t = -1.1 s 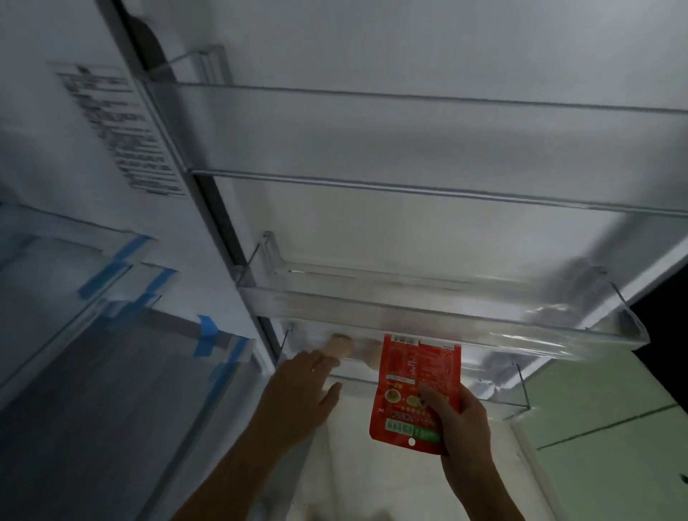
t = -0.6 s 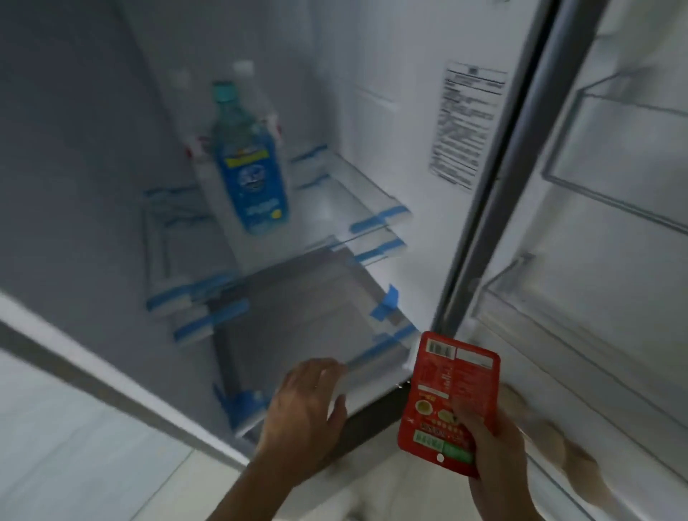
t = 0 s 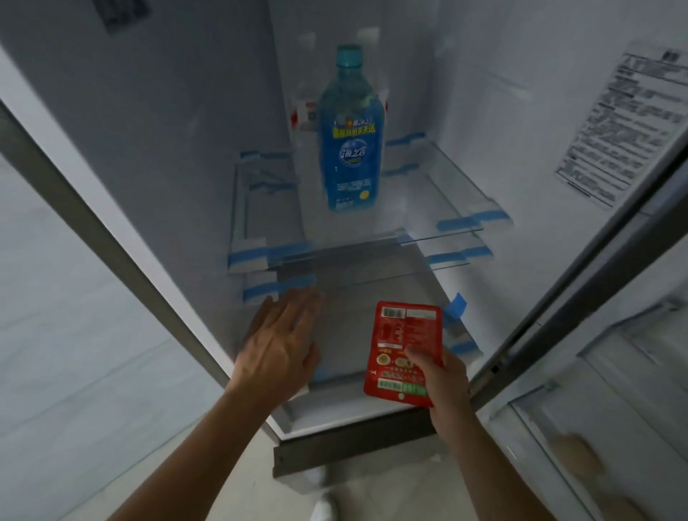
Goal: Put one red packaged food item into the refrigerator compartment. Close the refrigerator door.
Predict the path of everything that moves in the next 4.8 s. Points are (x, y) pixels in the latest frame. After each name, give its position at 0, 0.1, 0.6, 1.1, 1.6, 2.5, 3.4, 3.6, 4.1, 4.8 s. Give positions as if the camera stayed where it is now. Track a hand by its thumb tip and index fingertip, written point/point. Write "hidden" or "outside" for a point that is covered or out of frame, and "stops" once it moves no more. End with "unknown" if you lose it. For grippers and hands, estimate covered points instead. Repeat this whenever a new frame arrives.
red food packet: (404, 353) (395, 347) (367, 330) (368, 328) (358, 306) stops
left hand: (312, 348)/(317, 295) (309, 345)/(312, 292) (306, 345)/(308, 295) (308, 343)/(307, 295) (307, 339)/(308, 294) (336, 346)/(333, 300) (593, 426)/(599, 360) outside outside outside
right hand: (401, 351)/(410, 347) (393, 346)/(400, 343) (363, 327)/(371, 325) (370, 358)/(374, 328) (348, 340)/(350, 312) (384, 348)/(391, 306) (678, 449)/outside outside unknown

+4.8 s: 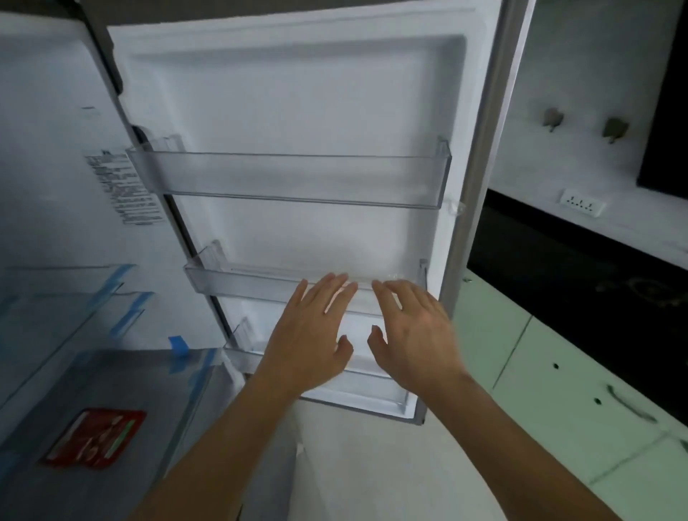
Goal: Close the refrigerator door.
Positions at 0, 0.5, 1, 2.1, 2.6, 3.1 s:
refrigerator door: (317, 226) (314, 264) (315, 282) (67, 269) (28, 265) (70, 269)
left hand: (348, 340)/(353, 287) (348, 432)/(355, 366) (334, 482)/(288, 417) outside/(58, 475) outside outside
right hand: (381, 335)/(382, 291) (484, 368)/(465, 330) (468, 382)/(434, 343) (171, 435)/(125, 354) (87, 451)/(17, 385) (80, 468)/outside

